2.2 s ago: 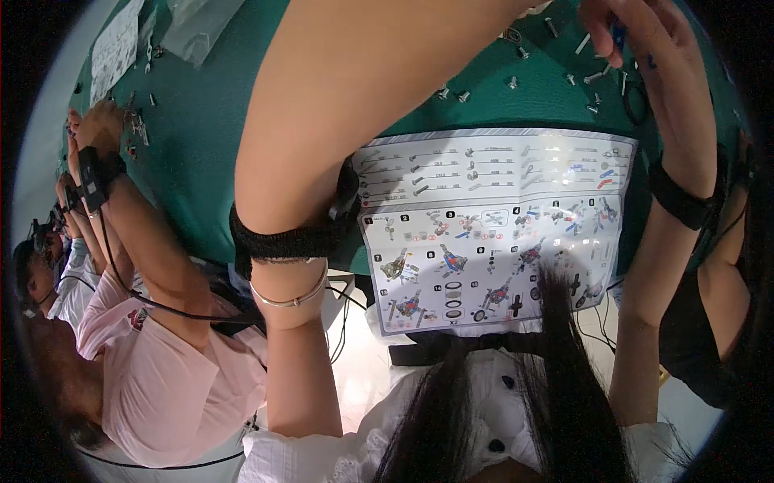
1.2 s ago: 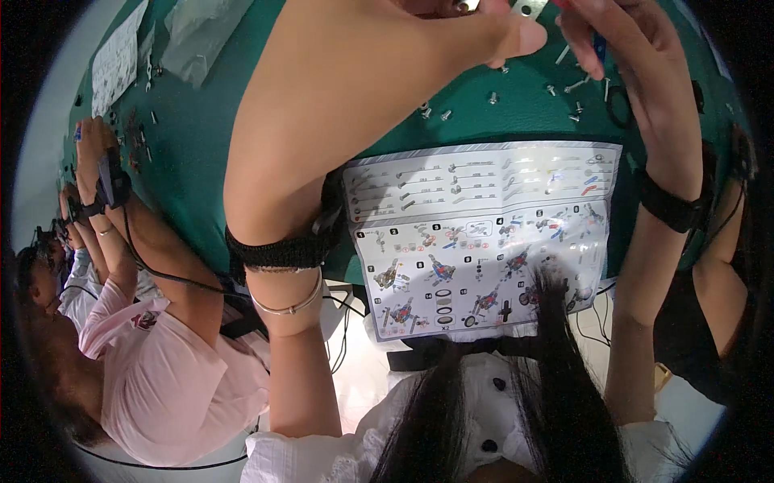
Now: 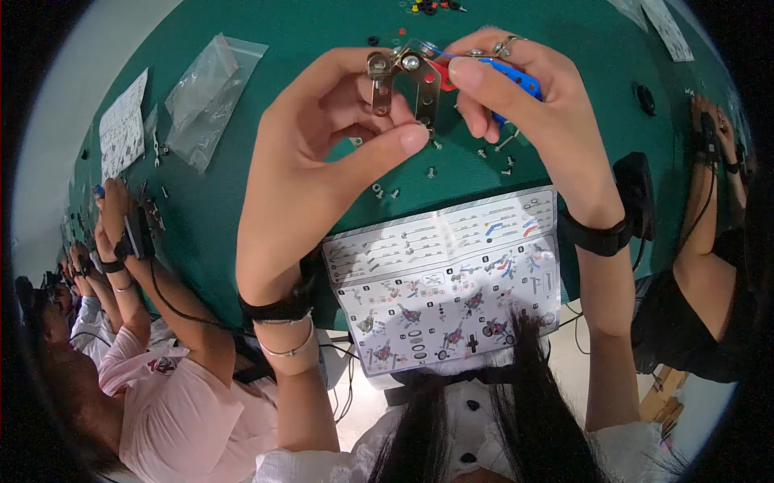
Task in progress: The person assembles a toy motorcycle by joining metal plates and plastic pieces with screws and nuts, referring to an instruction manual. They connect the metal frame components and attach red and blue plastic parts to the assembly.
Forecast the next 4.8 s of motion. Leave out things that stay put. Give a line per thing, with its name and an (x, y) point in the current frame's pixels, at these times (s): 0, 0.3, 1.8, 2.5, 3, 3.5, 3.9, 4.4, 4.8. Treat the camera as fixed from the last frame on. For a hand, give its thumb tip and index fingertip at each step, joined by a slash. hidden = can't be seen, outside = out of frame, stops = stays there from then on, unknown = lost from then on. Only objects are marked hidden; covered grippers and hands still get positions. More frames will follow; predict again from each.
toy motorcycle frame of metal plates with red and blue pieces: (443, 75) (441, 75) (451, 166) (426, 118) (387, 106) (389, 108) (390, 97) (390, 78) (384, 80)
left hand: (422, 141)/(401, 68) (396, 115)/(387, 83) (443, 202)/(450, 113) (425, 156)/(399, 107) (400, 121)/(388, 90) (400, 131)/(388, 77) (376, 133)/(370, 56) (370, 98)/(341, 42) (367, 89)/(334, 40)
right hand: (457, 68)/(439, 70) (458, 66)/(436, 71) (488, 109)/(444, 136) (472, 90)/(441, 79) (438, 135)/(421, 93) (425, 133)/(436, 123) (451, 123)/(463, 119) (458, 116)/(472, 106) (455, 114)/(469, 105)

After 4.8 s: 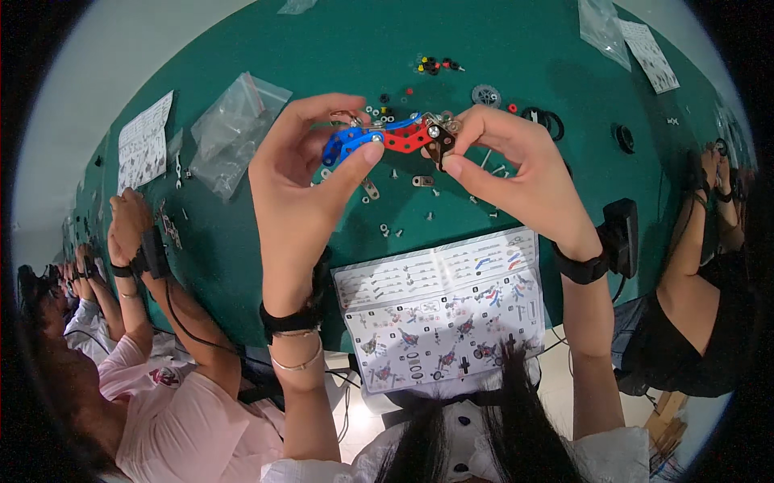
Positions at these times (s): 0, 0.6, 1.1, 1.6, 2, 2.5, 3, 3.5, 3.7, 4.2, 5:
toy motorcycle frame of metal plates with red and blue pieces: (397, 139) (390, 133) (388, 134) (385, 134) (382, 132) (398, 142) (411, 153) (434, 159) (434, 156) (430, 160) (428, 144)
left hand: (383, 147)/(357, 102) (384, 147)/(370, 122) (380, 144)/(363, 111) (375, 139)/(362, 106) (379, 140)/(356, 106) (399, 158)/(389, 110) (416, 161)/(409, 119) (389, 165)/(402, 134) (382, 163)/(407, 136) (397, 173)/(400, 133) (398, 164)/(387, 127)
right hand: (452, 168)/(464, 159) (486, 153)/(484, 132) (609, 452)/(590, 460) (621, 444)/(589, 459) (635, 423)/(589, 436) (432, 184)/(424, 117) (452, 139)/(440, 129) (487, 118)/(454, 115) (466, 137)/(444, 126) (452, 165)/(444, 146) (460, 157)/(449, 121)

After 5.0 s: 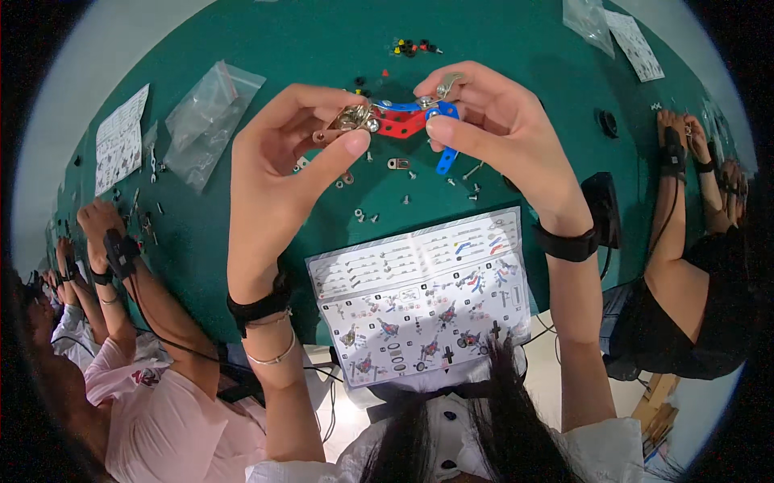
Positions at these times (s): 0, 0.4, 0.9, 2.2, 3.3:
left hand: (368, 142)/(357, 106) (353, 125)/(354, 91) (371, 144)/(367, 100) (378, 125)/(379, 103) (378, 128)/(372, 130)
right hand: (433, 133)/(422, 98) (426, 133)/(416, 100) (429, 124)/(420, 98) (413, 130)/(405, 105) (391, 107)/(397, 115)

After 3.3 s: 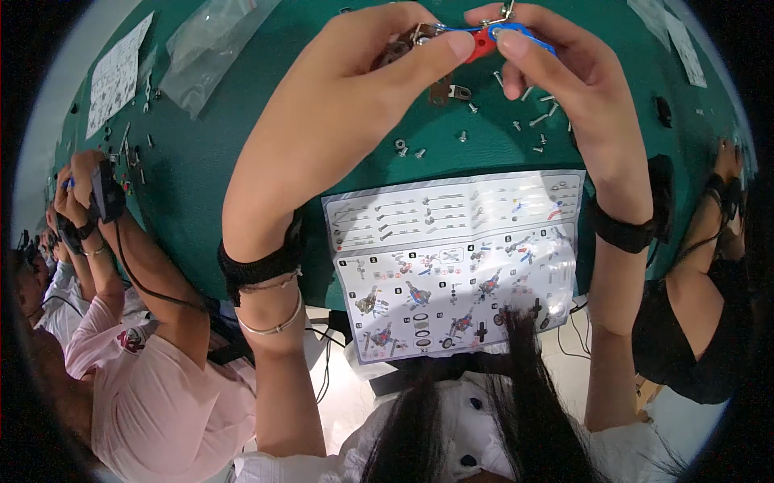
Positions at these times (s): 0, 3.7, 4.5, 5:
toy motorcycle frame of metal plates with red and blue pieces: (476, 42) (483, 65) (464, 58) (464, 52)
left hand: (473, 40)/(448, 49) (475, 84)/(463, 67) (459, 79)/(452, 68) (457, 99)/(450, 45)
right hand: (490, 22)/(485, 37) (528, 57)/(504, 49) (519, 52)/(483, 47) (512, 55)/(481, 49)

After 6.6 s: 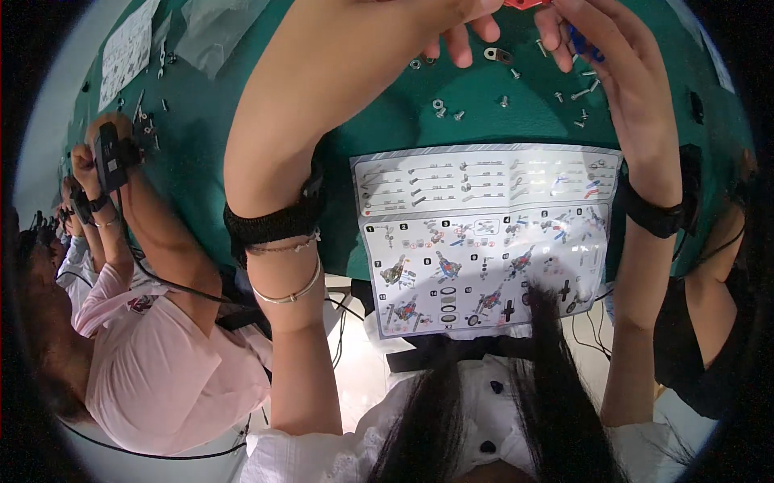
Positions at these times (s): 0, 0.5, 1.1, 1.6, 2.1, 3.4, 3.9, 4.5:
toy motorcycle frame of metal plates with red and blue pieces: (525, 4) (582, 22) (525, 1) outside outside (533, 3) (535, 5) outside
left hand: outside outside (549, 41)/outside (513, 69)/outside (502, 47)/outside outside (463, 20)/outside outside
right hand: outside outside outside/(550, 3) outside/(536, 1) outside (582, 9)/outside outside outside

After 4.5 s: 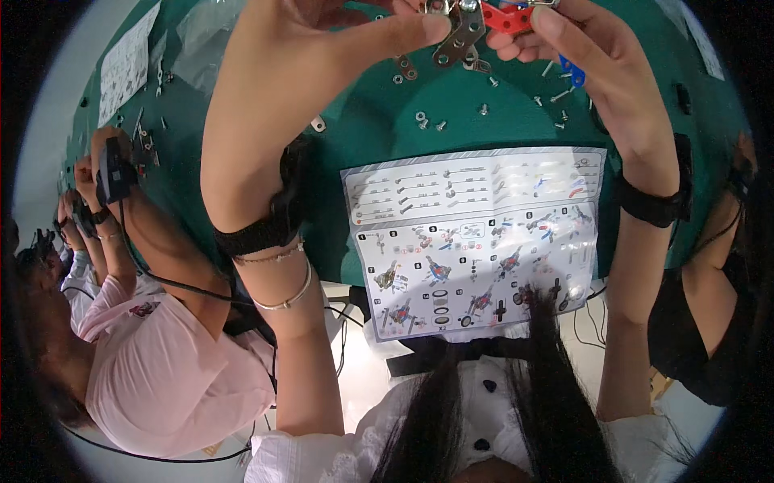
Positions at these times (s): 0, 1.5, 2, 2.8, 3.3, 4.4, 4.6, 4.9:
toy motorcycle frame of metal plates with red and blue pieces: (501, 18) (468, 28) (579, 77) (578, 78) (484, 42) (545, 86) (546, 90) (551, 92)
right hand: outside/(501, 9) outside/(497, 3) outside/(505, 7) outside/(505, 4) (565, 26)/(506, 21) (497, 26)/(475, 42) (489, 30)/(471, 43) (495, 31)/(477, 44)

